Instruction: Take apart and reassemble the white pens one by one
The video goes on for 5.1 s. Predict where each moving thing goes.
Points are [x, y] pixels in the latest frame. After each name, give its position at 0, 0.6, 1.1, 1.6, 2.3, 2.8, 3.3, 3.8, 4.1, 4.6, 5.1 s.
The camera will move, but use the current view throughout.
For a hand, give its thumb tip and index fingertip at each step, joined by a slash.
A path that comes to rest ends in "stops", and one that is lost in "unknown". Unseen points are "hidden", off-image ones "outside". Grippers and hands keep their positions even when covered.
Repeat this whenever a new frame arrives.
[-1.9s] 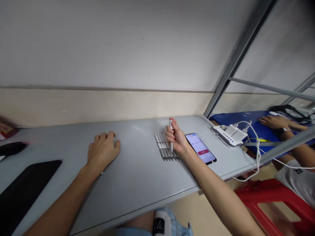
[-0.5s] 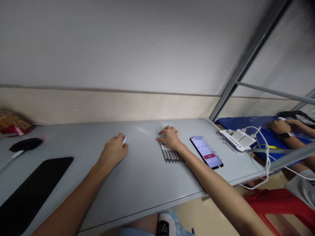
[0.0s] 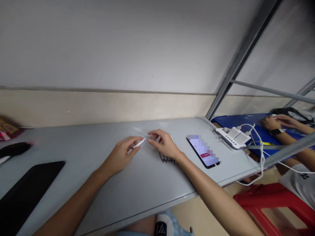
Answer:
white pen with grey grip: [135, 146] [145, 142] [144, 144] [145, 141] [146, 142] [146, 142] [147, 139] [146, 140] [144, 143] stops
left hand: [140, 146]/[143, 141] [140, 145]/[141, 145] [136, 146]/[137, 151] [138, 144]/[139, 148] [140, 145]/[141, 145] [140, 145]/[139, 150] [137, 144]/[141, 142] [138, 144]/[142, 143] [140, 145]/[141, 148] stops
right hand: [149, 141]/[148, 134] [156, 137]/[159, 146] [154, 140]/[157, 148] [153, 143]/[153, 139] [154, 143]/[153, 139] [159, 141]/[155, 141] [164, 137]/[160, 136] [159, 138]/[155, 137] [154, 142]/[150, 140] [155, 139]/[152, 142] [156, 141]/[158, 146]

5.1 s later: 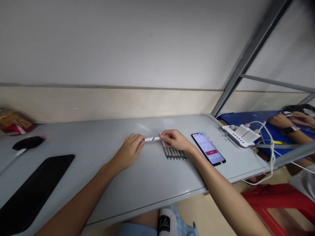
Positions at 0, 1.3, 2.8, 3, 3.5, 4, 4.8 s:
white pen with grey grip: [149, 139] [147, 140] [174, 133] stops
left hand: [146, 142]/[147, 144] [143, 141]/[141, 148] [126, 138]/[126, 134] [125, 136]/[124, 135] [124, 140]/[127, 138] [122, 139]/[126, 135] [126, 137]/[124, 139]
right hand: [161, 137]/[162, 142] [158, 140]/[155, 138] [174, 120]/[172, 118] [173, 120]/[171, 119] [172, 119]/[171, 117] [171, 121]/[171, 119] [172, 119]/[171, 117]

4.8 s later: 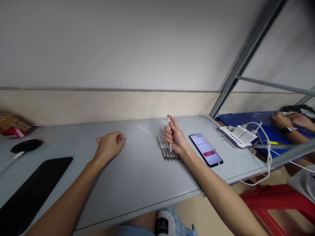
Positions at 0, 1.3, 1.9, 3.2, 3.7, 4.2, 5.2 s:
white pen with grey grip: [170, 136] [158, 145] hidden hidden hidden hidden hidden
bunch of white pens: [168, 149] [168, 149] [162, 147] [143, 136] [140, 142] [137, 146] [130, 142]
left hand: [124, 139]/[122, 141] [127, 144]/[126, 147] [131, 142]/[127, 148] [143, 143]/[145, 133] [149, 146]/[146, 132] [149, 149]/[146, 142] [142, 139]/[137, 138]
right hand: [169, 121]/[169, 119] [154, 136]/[155, 131] [157, 145]/[169, 132] [143, 140]/[152, 122] [134, 151]/[148, 124] [135, 155]/[141, 128] [133, 158]/[139, 144]

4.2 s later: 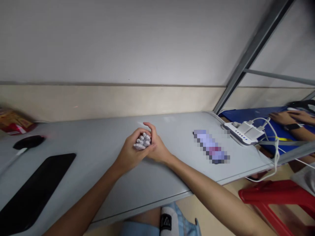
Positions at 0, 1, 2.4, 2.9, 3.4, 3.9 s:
bunch of white pens: [143, 142] [134, 137] [132, 146] [132, 149] [132, 150] [132, 153]
left hand: [153, 145]/[150, 138] [146, 135]/[141, 134] [139, 134]/[131, 131] [138, 133]/[140, 130] [137, 132]/[139, 129] [139, 134]/[140, 133]
right hand: [138, 152]/[144, 123] [137, 154]/[142, 140] [147, 145]/[147, 146] stops

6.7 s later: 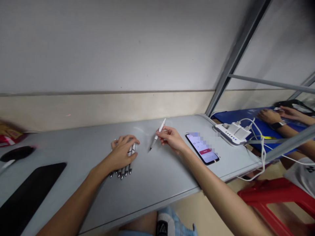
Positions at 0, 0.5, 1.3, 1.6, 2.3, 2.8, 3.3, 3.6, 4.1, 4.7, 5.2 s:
white pen with grey grip: [157, 135] [155, 139] [149, 143] [149, 142] [151, 144] [152, 141] [151, 140] [149, 144] stops
left hand: [135, 152]/[139, 145] [147, 149]/[147, 139] [137, 146]/[142, 151] [142, 144]/[143, 149] [144, 146]/[144, 149] [143, 146]/[149, 143] [140, 145]/[145, 143] [143, 146]/[146, 145] [144, 147]/[145, 148] stops
right hand: [157, 133]/[158, 136] [157, 142]/[155, 138] [155, 143]/[153, 144] [157, 141]/[157, 144] [157, 145]/[155, 140] [162, 141]/[158, 140] [164, 138]/[159, 137] [158, 143]/[153, 140] [157, 143]/[155, 144] [158, 142]/[158, 145] [159, 142]/[159, 147]

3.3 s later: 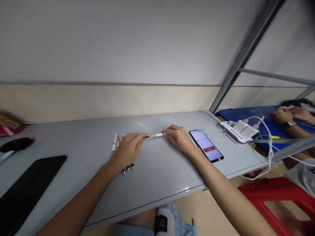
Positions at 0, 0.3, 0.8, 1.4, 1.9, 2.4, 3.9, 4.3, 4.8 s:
white pen with grey grip: [154, 136] [151, 139] [152, 139] [152, 140] [152, 139] [149, 141] [176, 133] stops
left hand: [142, 140]/[147, 138] [146, 141]/[148, 140] [147, 142]/[147, 143] [147, 143]/[147, 144] [147, 143]/[148, 145] [143, 143]/[143, 148] [140, 145]/[142, 144] [140, 146]/[142, 144] [140, 147]/[143, 146]
right hand: [167, 134]/[162, 132] [161, 138]/[155, 136] [160, 139]/[158, 139] [162, 138]/[161, 141] [162, 138]/[161, 143] [160, 141]/[158, 141] [175, 121]/[174, 116] [176, 120]/[174, 116] unknown

